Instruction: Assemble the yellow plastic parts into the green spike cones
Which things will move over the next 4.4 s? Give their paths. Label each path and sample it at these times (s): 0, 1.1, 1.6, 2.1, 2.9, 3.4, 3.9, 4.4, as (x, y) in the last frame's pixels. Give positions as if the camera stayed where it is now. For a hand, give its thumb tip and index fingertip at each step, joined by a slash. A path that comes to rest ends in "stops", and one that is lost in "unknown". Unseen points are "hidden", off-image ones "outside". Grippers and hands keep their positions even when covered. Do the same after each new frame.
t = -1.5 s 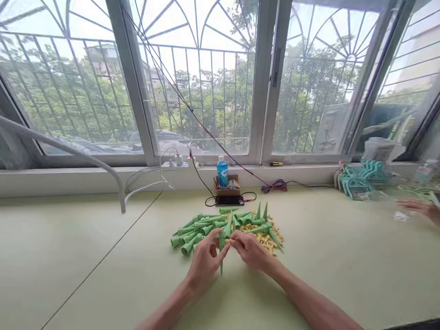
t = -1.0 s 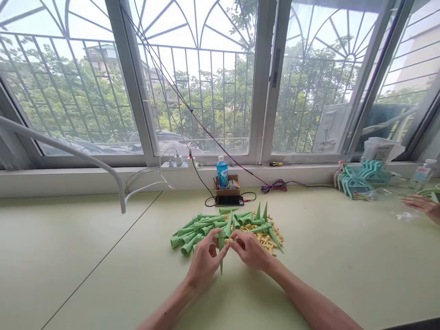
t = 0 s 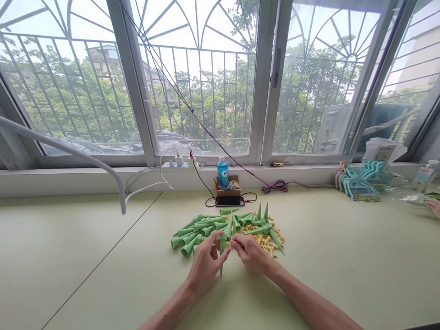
green spike cone: (222, 251) (222, 251) (222, 252) (227, 250) (236, 240) (236, 248) (238, 254) (241, 244)
small yellow plastic part: (228, 244) (228, 243) (228, 243) (222, 231) hidden hidden hidden hidden
left hand: (229, 248)/(226, 235) (229, 247)/(226, 233) (230, 247)/(225, 234) (223, 234)/(216, 237) (233, 246)/(225, 253) (235, 256)/(222, 266) (227, 246)/(222, 263) (231, 250)/(221, 266)
right hand: (232, 242)/(237, 252) (230, 239)/(235, 252) (230, 237)/(236, 253) (229, 253)/(229, 243) (236, 238)/(235, 238) (235, 236)/(238, 242) (235, 236)/(246, 247) (244, 225)/(248, 237)

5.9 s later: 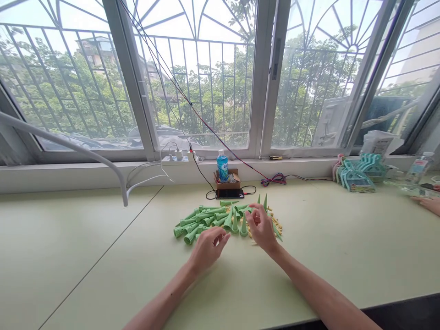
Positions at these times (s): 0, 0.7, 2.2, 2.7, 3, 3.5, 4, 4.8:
green spike cone: (214, 233) (218, 238) (222, 233) (223, 240) (224, 240) (223, 240) (224, 238) (224, 235)
left hand: (229, 235)/(224, 246) (215, 241)/(219, 240) (226, 232)/(229, 232) (224, 229)/(224, 231) (225, 229)/(224, 232) (226, 230)/(223, 229) (228, 234)/(223, 240) (227, 235)/(221, 243)
right hand: (246, 213)/(247, 210) (231, 238)/(238, 247) (235, 228)/(245, 241) (235, 229)/(246, 241) (238, 226)/(247, 241) (253, 209)/(251, 213) (252, 215)/(250, 217) (251, 215)/(250, 221)

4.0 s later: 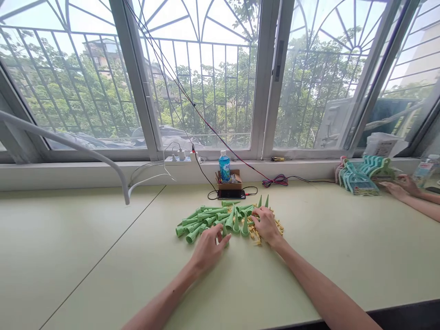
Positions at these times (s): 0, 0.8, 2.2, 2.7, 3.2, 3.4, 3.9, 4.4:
small yellow plastic part: hidden hidden hidden hidden (254, 208) (255, 206) (236, 221) (231, 230)
left hand: (229, 234)/(224, 240) (228, 235)/(222, 242) (229, 235)/(222, 244) (229, 235)/(221, 243) (229, 235)/(223, 244) (230, 235)/(224, 244) (225, 223)/(221, 236) (227, 223)/(221, 238)
right hand: (253, 215)/(251, 218) (252, 215)/(251, 221) (252, 215)/(250, 220) (252, 213)/(250, 218) (253, 207)/(251, 213) (257, 204)/(255, 208) (243, 220)/(238, 221) (235, 227)/(231, 231)

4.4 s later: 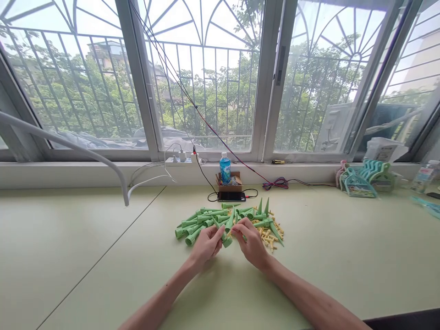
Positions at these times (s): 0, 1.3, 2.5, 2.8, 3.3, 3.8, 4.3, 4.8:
left hand: (227, 226)/(220, 240) (227, 225)/(219, 240) (227, 230)/(216, 242) (229, 236)/(219, 244) (231, 247)/(220, 246) stops
right hand: (235, 229)/(231, 233) (235, 229)/(231, 233) (231, 235)/(226, 233) (232, 235)/(227, 234) (231, 236)/(227, 235) (231, 236)/(226, 238) (230, 236)/(226, 240) (229, 237)/(227, 242)

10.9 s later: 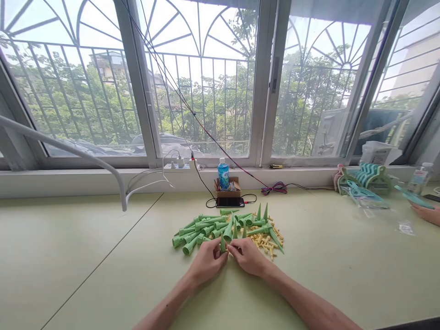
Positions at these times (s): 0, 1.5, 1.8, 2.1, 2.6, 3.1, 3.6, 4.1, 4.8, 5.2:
right hand: (229, 246)/(233, 259) (230, 247)/(226, 253) (230, 247)/(227, 253) (230, 246)/(229, 253) (231, 245)/(232, 254) (229, 243)/(231, 253) (228, 248)/(227, 252) (229, 246)/(229, 255) (229, 245)/(234, 257) (228, 243)/(235, 255)

